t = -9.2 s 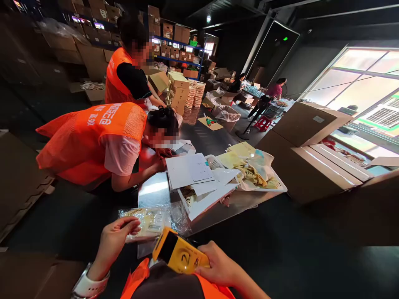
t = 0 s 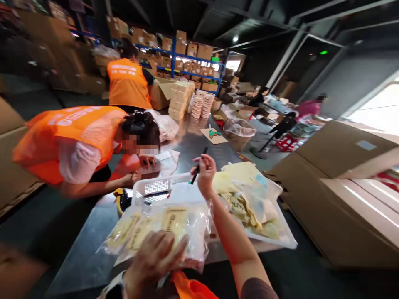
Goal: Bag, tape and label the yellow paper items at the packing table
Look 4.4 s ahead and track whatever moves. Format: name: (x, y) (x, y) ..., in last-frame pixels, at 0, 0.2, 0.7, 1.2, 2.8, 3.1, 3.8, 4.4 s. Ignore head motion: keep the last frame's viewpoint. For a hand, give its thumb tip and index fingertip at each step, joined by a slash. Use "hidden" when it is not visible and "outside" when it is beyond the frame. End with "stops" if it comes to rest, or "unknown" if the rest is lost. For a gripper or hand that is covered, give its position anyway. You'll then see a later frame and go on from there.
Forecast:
clear plastic bag of yellow paper items: (157, 233) (176, 232) (175, 225) (175, 225) (177, 229) stops
black marker pen: (199, 165) (271, 198) (216, 254) (200, 217) (193, 215) (192, 222) (212, 216) (214, 220)
left hand: (185, 258)/(191, 243) (208, 257)/(214, 245) (202, 249)/(205, 253) (192, 229)/(199, 227) (199, 269)/(193, 270) unknown
right hand: (200, 162)/(200, 156) (255, 193)/(256, 187) (215, 243)/(200, 245) (197, 206)/(203, 221) (183, 214)/(185, 218) (185, 224)/(187, 226) (200, 212)/(201, 216) (204, 218)/(206, 224)

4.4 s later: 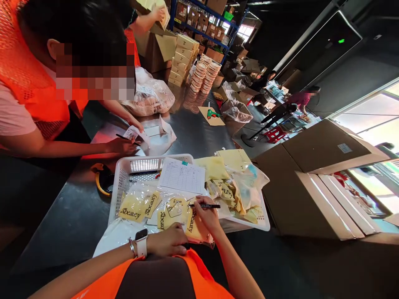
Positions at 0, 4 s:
clear plastic bag of yellow paper items: (165, 213) (150, 207)
black marker pen: (206, 206) (193, 225)
left hand: (189, 253)/(178, 250) (131, 214)/(132, 198)
right hand: (196, 203)/(197, 209) (188, 219)/(187, 223)

